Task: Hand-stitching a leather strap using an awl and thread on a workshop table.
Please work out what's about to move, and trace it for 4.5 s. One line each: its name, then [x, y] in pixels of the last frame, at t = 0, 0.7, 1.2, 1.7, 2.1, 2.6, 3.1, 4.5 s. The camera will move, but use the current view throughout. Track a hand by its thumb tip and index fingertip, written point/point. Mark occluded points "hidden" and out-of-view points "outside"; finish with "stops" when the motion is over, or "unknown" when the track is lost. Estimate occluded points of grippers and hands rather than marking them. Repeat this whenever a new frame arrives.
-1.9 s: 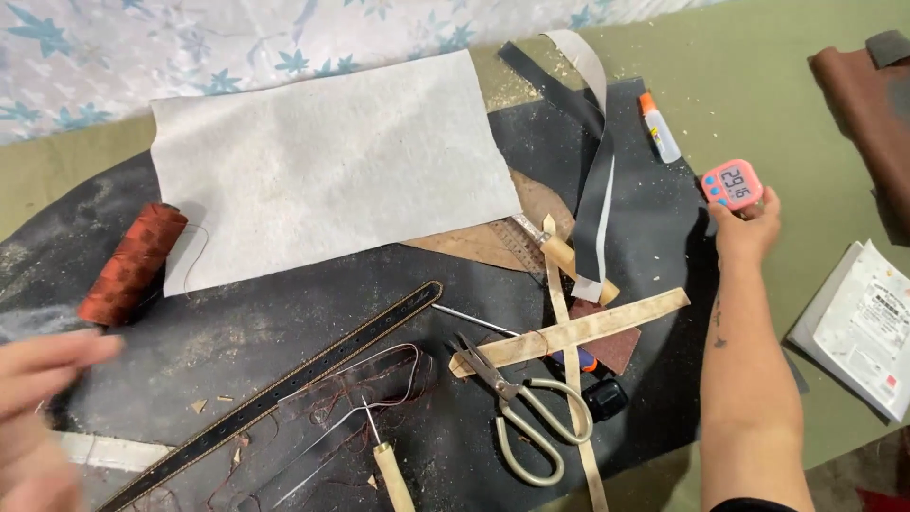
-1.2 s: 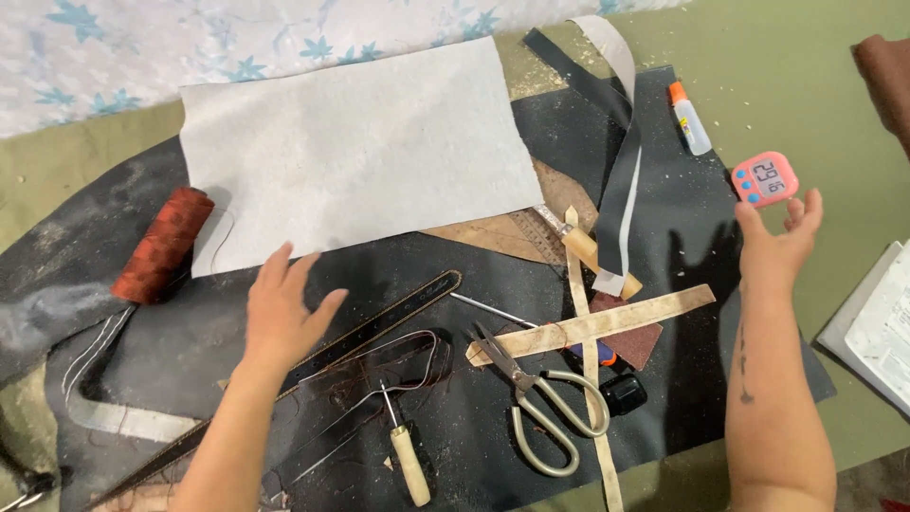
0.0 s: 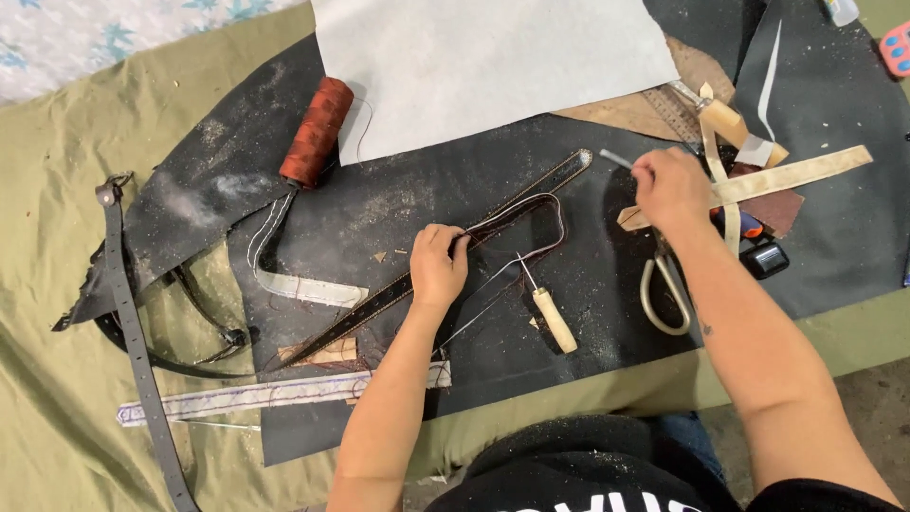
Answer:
wooden-handled awl: [550, 311] [550, 311] [550, 311] [550, 311] [523, 272] [536, 240] [531, 251] [532, 261]
dark brown leather strap: [555, 205] [513, 200] [513, 200] [513, 200] [516, 194] [502, 165] [500, 172] [513, 183]
large metal scissors: [663, 267] [685, 255] [683, 254] [700, 247] stops
long screwdriver with blue and orange handle: [628, 165] [683, 179] stops
left hand: [467, 240]/[464, 232] [393, 222]/[392, 219] [253, 372]/[261, 360] [335, 349]/[332, 341] [485, 267]/[474, 253] [497, 226]/[500, 216] [485, 225]/[490, 206] [489, 231]/[499, 239]
right hand: [635, 175]/[641, 172] [694, 291]/[695, 281] [677, 303]/[693, 259] [620, 299]/[618, 278] [526, 289]/[514, 261] [537, 249]/[528, 230] [539, 252]/[524, 241] [535, 269]/[522, 248]

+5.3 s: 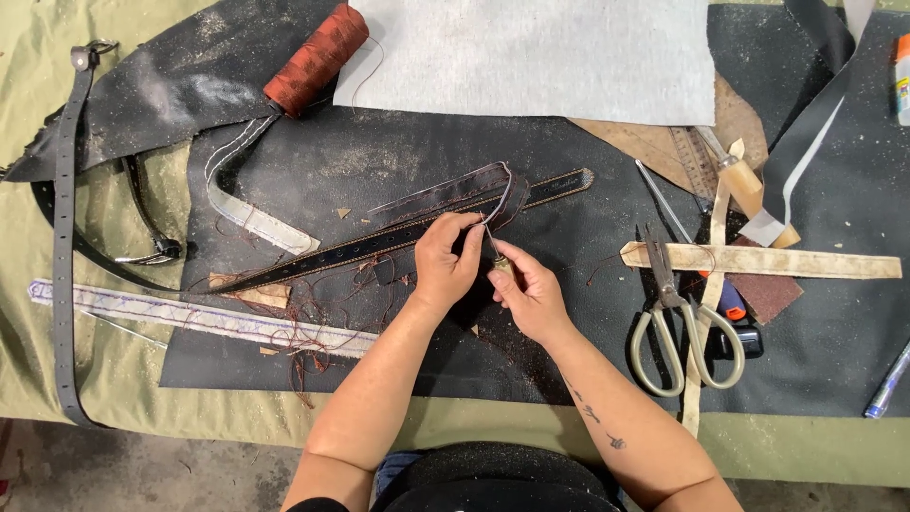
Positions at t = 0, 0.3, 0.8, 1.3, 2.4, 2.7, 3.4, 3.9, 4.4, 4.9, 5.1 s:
dark brown leather strap: [512, 179] [512, 180] [512, 180] [512, 179] [512, 182] [511, 186] [512, 213] [511, 222] [513, 212] [486, 170] [490, 170]
left hand: [479, 226]/[482, 217] [480, 226]/[471, 212] [479, 226]/[477, 222] [478, 224]/[478, 217] [475, 226]/[479, 218] [472, 224]/[478, 222] [456, 210]/[465, 211] [470, 219]/[474, 219] [462, 217]/[466, 223] [442, 204]/[449, 210] [446, 205]/[453, 208]
right hand: [494, 273]/[495, 243] [501, 271]/[497, 243] [504, 268]/[496, 243] [500, 269]/[496, 242] [497, 272]/[495, 245] [496, 273]/[494, 246] [500, 277]/[492, 252] [504, 279]/[493, 247] [498, 278]/[491, 245] [515, 277]/[503, 245] [507, 280]/[500, 250]

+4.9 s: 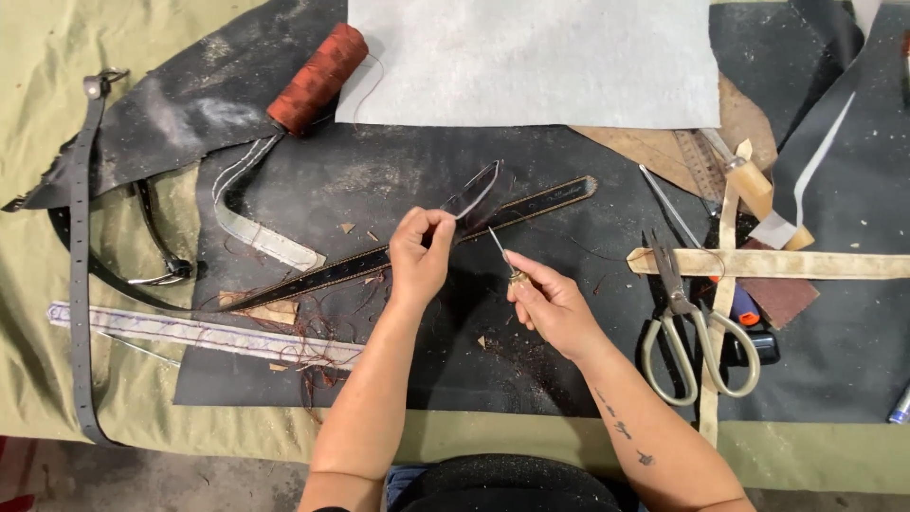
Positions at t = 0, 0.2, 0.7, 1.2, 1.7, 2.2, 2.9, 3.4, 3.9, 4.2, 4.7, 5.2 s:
wooden-handled awl: [515, 274] [510, 278] [508, 279] [508, 279] [508, 280] [518, 309] [512, 285] [513, 285] [511, 288] [511, 290] [519, 300] [519, 300]
dark brown leather strap: [486, 182] [490, 183] [507, 181] [509, 181] [512, 181] [524, 195] stops
left hand: [444, 218]/[451, 224] [448, 219]/[455, 221] [468, 235]/[472, 228] [469, 234]/[475, 228] [480, 236]/[488, 231] [489, 241]/[498, 239] [465, 232]/[476, 216] [489, 249]/[498, 243] [481, 241]/[489, 245] [481, 242]/[488, 244] [484, 248]/[490, 246] [500, 259]/[497, 243]

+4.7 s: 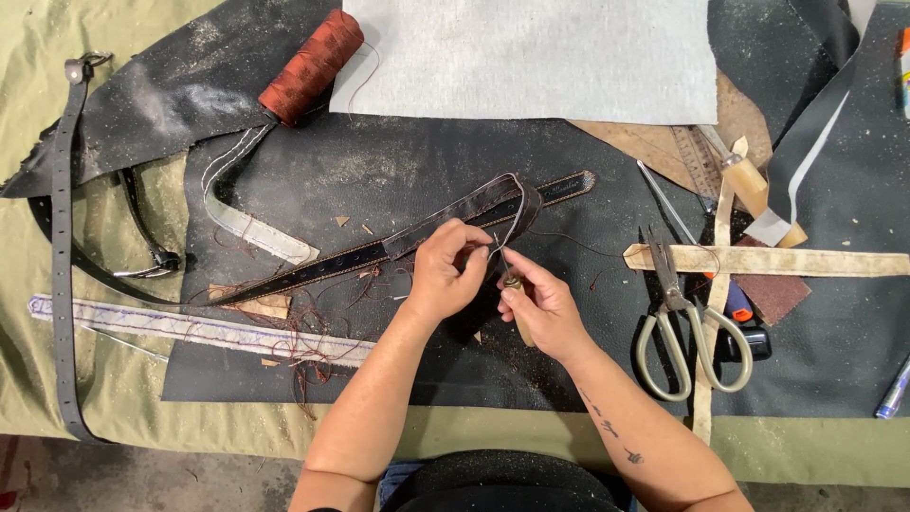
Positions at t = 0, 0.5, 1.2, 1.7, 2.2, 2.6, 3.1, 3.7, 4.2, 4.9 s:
wooden-handled awl: [516, 296] [517, 295] [520, 298] [520, 301] [523, 299] [525, 298] [523, 293] [525, 305] [522, 302] [523, 277]
left hand: [483, 243]/[488, 241] [498, 254]/[495, 238] [500, 254]/[495, 251] [492, 246]/[495, 248] [486, 245]/[495, 249] [509, 251]/[503, 244] [484, 236]/[487, 240] [476, 231]/[482, 240] [476, 232]/[480, 239] [465, 223]/[472, 231]

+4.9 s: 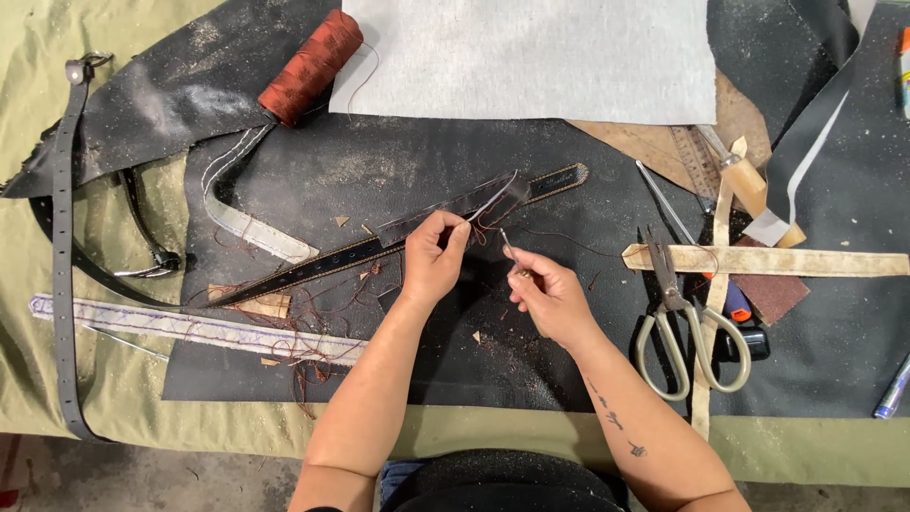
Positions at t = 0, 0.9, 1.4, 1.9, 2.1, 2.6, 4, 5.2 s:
wooden-handled awl: [522, 276] [535, 352] stops
dark brown leather strap: [509, 189] [533, 197] [534, 194] [535, 194] [536, 193] [539, 196] [532, 198] [536, 207]
left hand: [464, 222]/[470, 230] [503, 249]/[499, 243] [504, 250]/[515, 252] [507, 253]/[517, 253] [507, 253]/[517, 253] [510, 255]/[521, 255] [495, 240]/[500, 246] [519, 271]/[521, 259]
right hand: [513, 280]/[510, 247] [509, 279]/[520, 257] [536, 264]/[538, 261] [533, 263]/[528, 256] [538, 259]/[534, 251] [529, 265]/[526, 259] [596, 247]/[590, 237] [536, 267]/[534, 265]

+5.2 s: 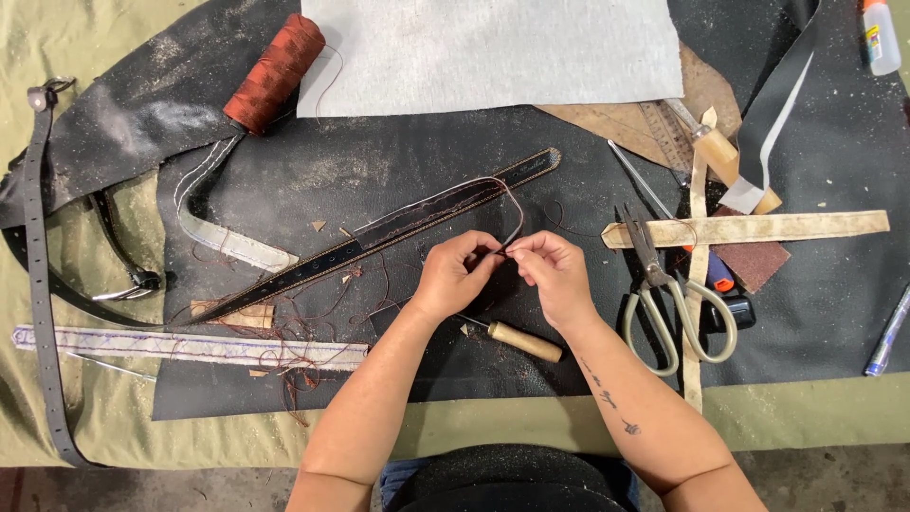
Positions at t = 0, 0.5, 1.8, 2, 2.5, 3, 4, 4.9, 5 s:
dark brown leather strap: [509, 195] [460, 186] [505, 188] [505, 189] [526, 193] [527, 190] [507, 189] [450, 186] [452, 186]
left hand: [498, 261]/[499, 248] [437, 217]/[437, 207] [485, 249]/[490, 245] [489, 253]/[491, 252] [455, 223]/[459, 226] [418, 212]/[420, 209] [470, 239]/[470, 235] [414, 207]/[411, 207] [416, 206]/[415, 206]
right hand: [515, 255]/[512, 253] [589, 248]/[597, 242] [507, 251]/[506, 248] [504, 255]/[504, 249] [521, 241]/[523, 237] [526, 235]/[527, 235] [499, 266]/[521, 295] [485, 348]/[507, 318] [496, 367]/[508, 327]

